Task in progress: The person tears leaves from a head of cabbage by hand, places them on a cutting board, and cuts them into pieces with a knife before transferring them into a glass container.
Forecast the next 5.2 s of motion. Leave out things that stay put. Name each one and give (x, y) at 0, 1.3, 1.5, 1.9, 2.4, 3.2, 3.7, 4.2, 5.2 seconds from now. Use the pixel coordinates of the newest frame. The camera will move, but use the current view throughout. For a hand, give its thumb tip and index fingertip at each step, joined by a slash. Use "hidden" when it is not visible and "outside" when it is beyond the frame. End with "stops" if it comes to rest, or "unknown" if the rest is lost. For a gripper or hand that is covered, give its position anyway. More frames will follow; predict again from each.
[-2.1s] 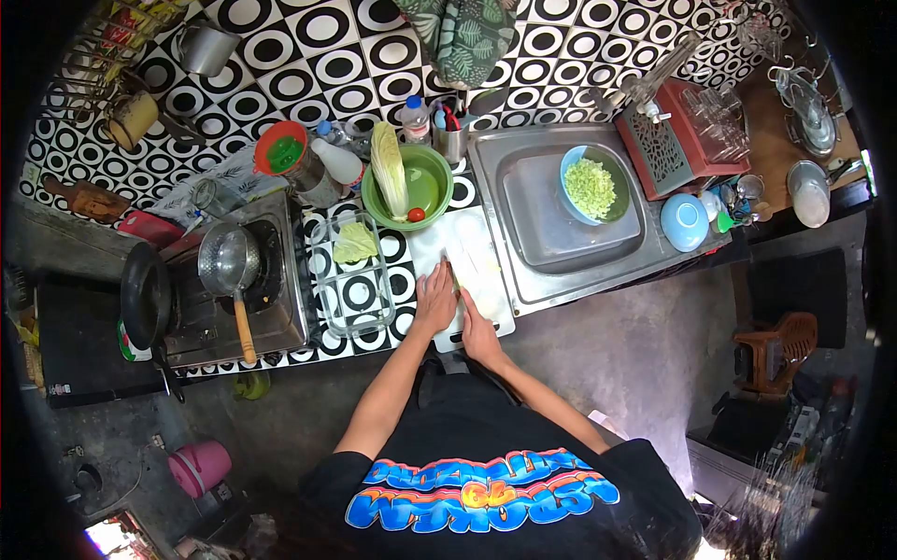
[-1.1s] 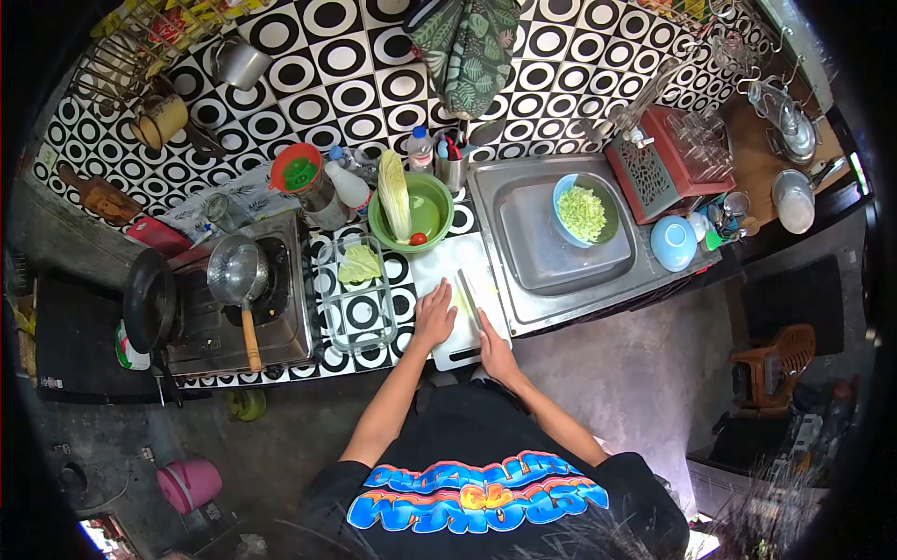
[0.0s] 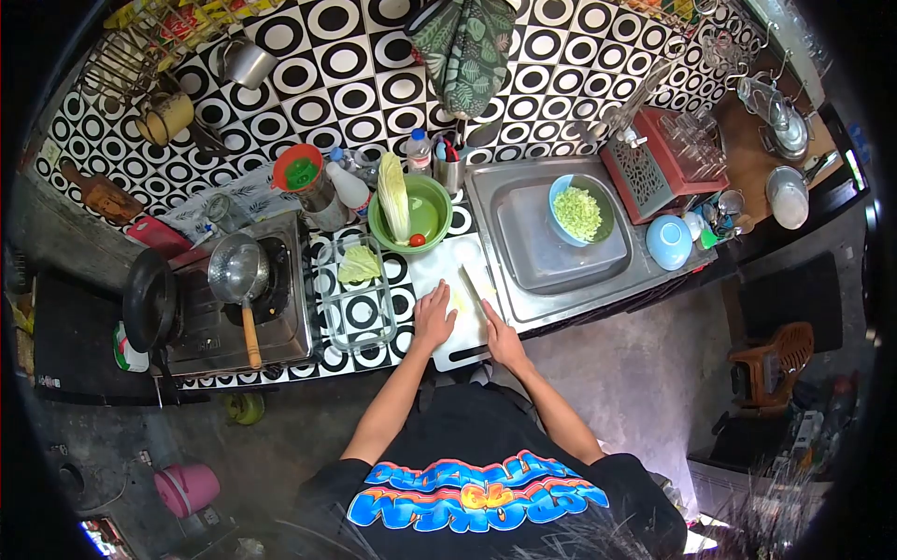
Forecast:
kitchen knife with blue handle: (476, 297) (488, 328) (484, 315) (479, 303) (481, 307) (491, 309) (495, 322) (511, 309) (503, 306)
left hand: (455, 312)/(446, 286) (436, 285)/(450, 266) (436, 283)/(452, 265) (439, 284)/(454, 268) (443, 281)/(458, 269) (449, 297)/(465, 276) (449, 306)/(467, 293) (456, 306)/(459, 305) (452, 316)/(462, 297)
right hand: (489, 324)/(485, 303) (518, 330)/(518, 325) (513, 310)/(512, 304) (504, 292)/(501, 286) (509, 296)/(504, 292) (521, 303)/(518, 297) (521, 327)/(520, 322) (531, 323)/(532, 318) (525, 318)/(526, 313)

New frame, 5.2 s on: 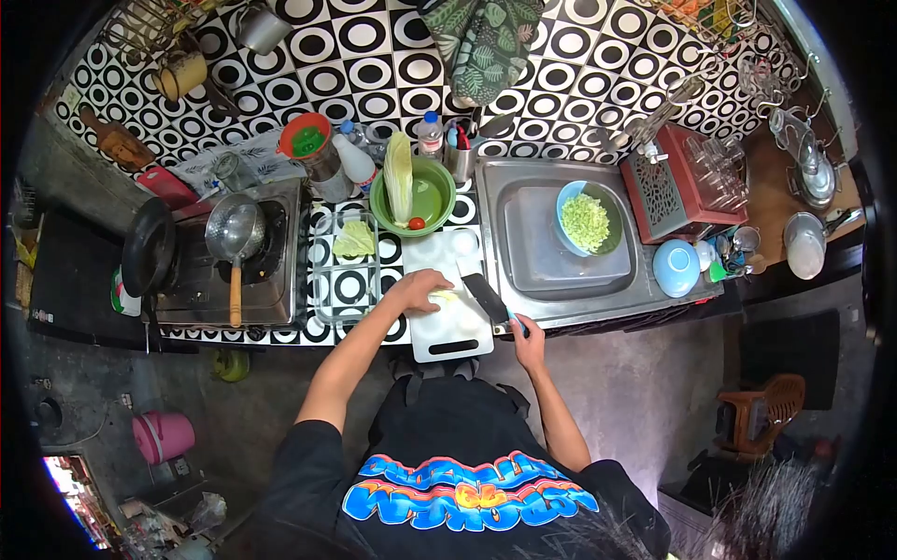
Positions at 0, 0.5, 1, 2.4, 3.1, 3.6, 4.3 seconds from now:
kitchen knife with blue handle: (492, 304) (491, 306) (468, 319) (486, 297) (464, 307) stops
left hand: (438, 306)/(451, 288) (448, 299)/(451, 288) (422, 292)/(437, 283) (429, 301)/(432, 281) (426, 302)/(430, 288) (433, 303)/(436, 287) (450, 298)/(450, 293)
right hand: (512, 320)/(514, 315) (514, 323)/(516, 317) (495, 322)/(496, 315) (508, 317)/(510, 308) (477, 334)/(477, 317) (475, 338)/(477, 320) (471, 343)/(473, 318)

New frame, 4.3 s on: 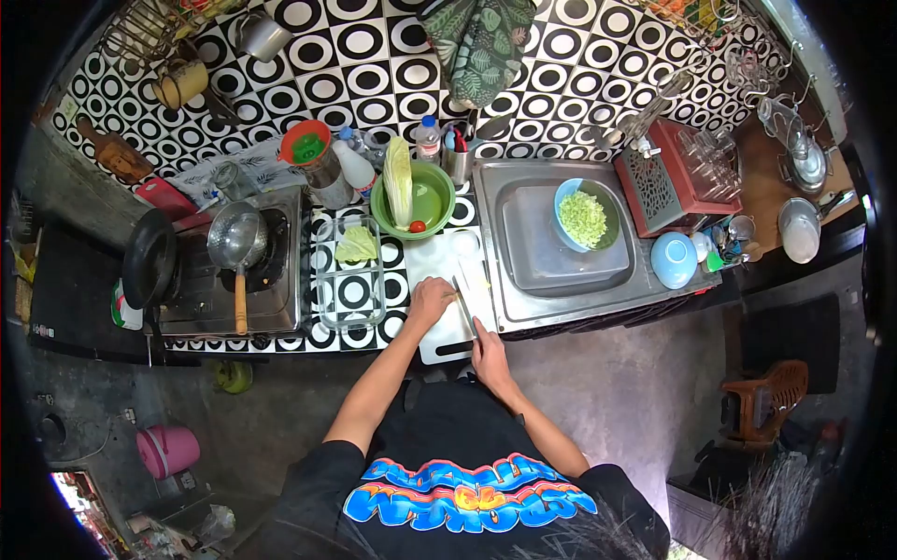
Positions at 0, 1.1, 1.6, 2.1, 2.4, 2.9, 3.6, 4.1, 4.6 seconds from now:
kitchen knife with blue handle: (465, 309) (462, 299) (460, 307) (447, 286) (450, 277) (451, 295) (440, 274) (449, 291) (438, 291)
sliced pale cabbage stem strips: (454, 297) (452, 294) (448, 297) (445, 295) (446, 294) (441, 295) stops
left hand: (454, 298)/(453, 293) (452, 297)/(451, 293) (448, 297)/(447, 293) (445, 295)/(444, 293) (448, 298)/(445, 293) (443, 298)/(439, 294) (441, 298)/(441, 294) stops
right hand: (477, 342)/(478, 317) (475, 331)/(472, 297) (470, 337)/(470, 302) (462, 326)/(459, 291) (462, 313)/(459, 279) (459, 333)/(461, 295) (454, 310)/(450, 276) (456, 325)/(458, 289) (455, 338)/(445, 300)

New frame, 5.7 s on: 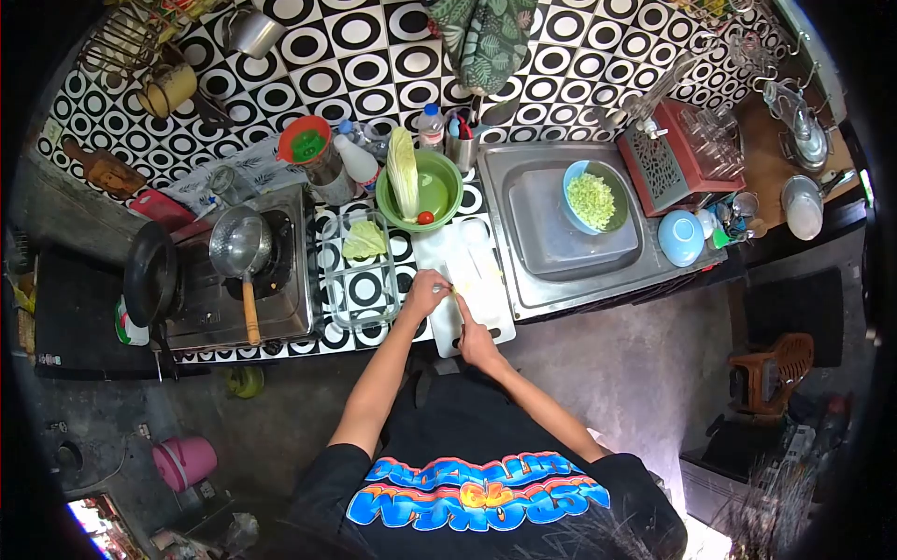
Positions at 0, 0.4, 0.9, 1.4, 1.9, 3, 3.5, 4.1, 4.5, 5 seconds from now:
kitchen knife with blue handle: (454, 293) (445, 269) (457, 280) (451, 289) (442, 264) (432, 263) (444, 276) (442, 286) (434, 271) (440, 287)
right hand: (464, 329)/(464, 292) (460, 301)/(454, 267) (467, 306)/(463, 278) (465, 327)/(461, 292) (457, 293)/(451, 263) (447, 294)/(442, 262) (460, 309)/(454, 275) (455, 323)/(451, 288) (453, 304)/(444, 271) (455, 318)/(450, 285)

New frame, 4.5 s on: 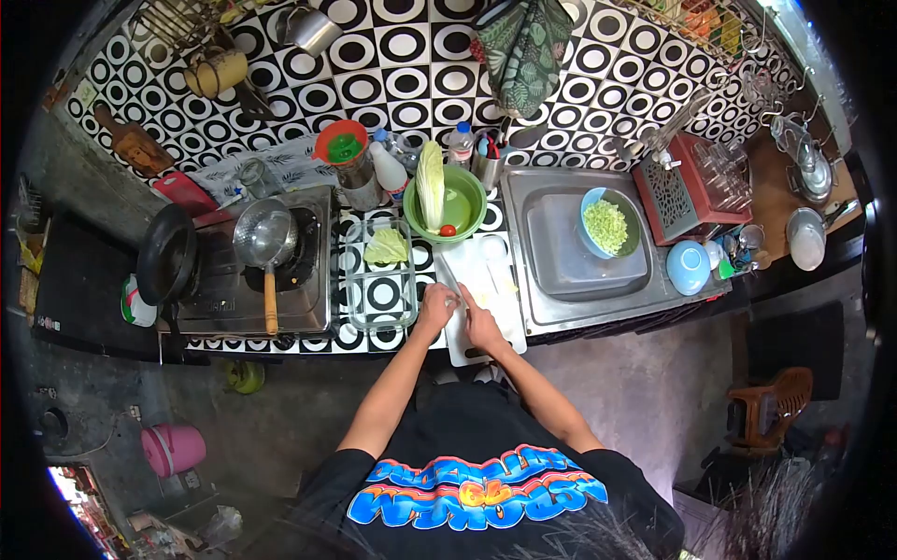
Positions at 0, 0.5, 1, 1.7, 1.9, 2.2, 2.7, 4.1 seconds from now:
right hand: (469, 314)/(464, 282) (470, 328)/(468, 296) (461, 330)/(460, 296) (472, 324)/(469, 292) (466, 328)/(464, 295) (462, 332)/(459, 298) (468, 317)/(466, 285) (459, 316)/(457, 285)

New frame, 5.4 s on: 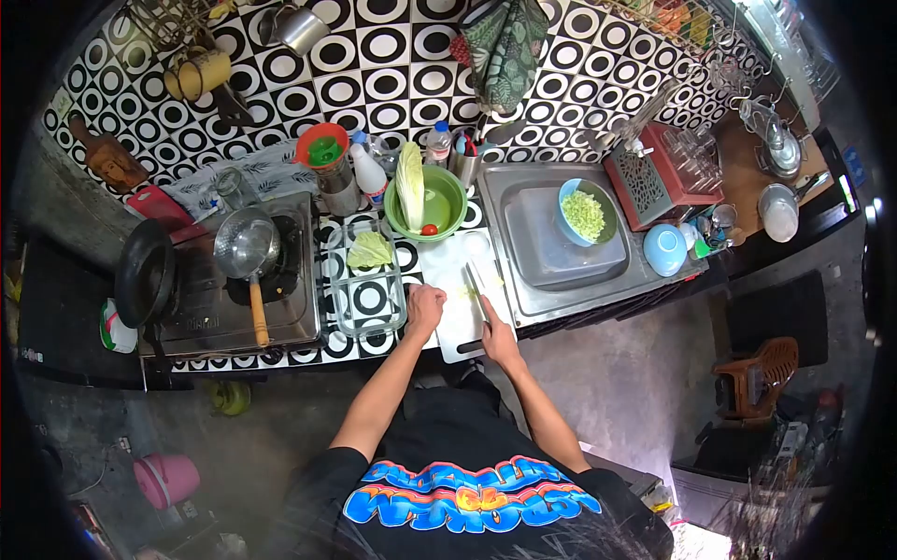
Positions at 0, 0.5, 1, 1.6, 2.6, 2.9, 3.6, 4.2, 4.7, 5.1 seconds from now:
kitchen knife with blue handle: (476, 291) (472, 298) (481, 300) (476, 316) (481, 309) (516, 283) (526, 287) (496, 282) (474, 288) (481, 290)
pale cabbage stem piece: (489, 277) (489, 277) (489, 277) (489, 277) (489, 277) (489, 277) (497, 273) (447, 271) (431, 297) (446, 301)
left hand: (441, 301)/(444, 298) (448, 296)/(452, 287) (446, 309)/(441, 289) (444, 314)/(433, 291) (443, 313)/(431, 291) (472, 285)/(477, 272) (488, 275)/(491, 275) (453, 280)/(446, 265) (440, 313)/(421, 292) (447, 308)/(449, 298)
right hand: (487, 326)/(485, 294) (484, 331)/(480, 300) (501, 328)/(492, 304) (504, 332)/(488, 315) (510, 326)/(494, 310) (536, 306)/(527, 289) (541, 312)/(536, 295) (511, 314)/(506, 296) (488, 318)/(485, 296) (490, 319)/(490, 298)

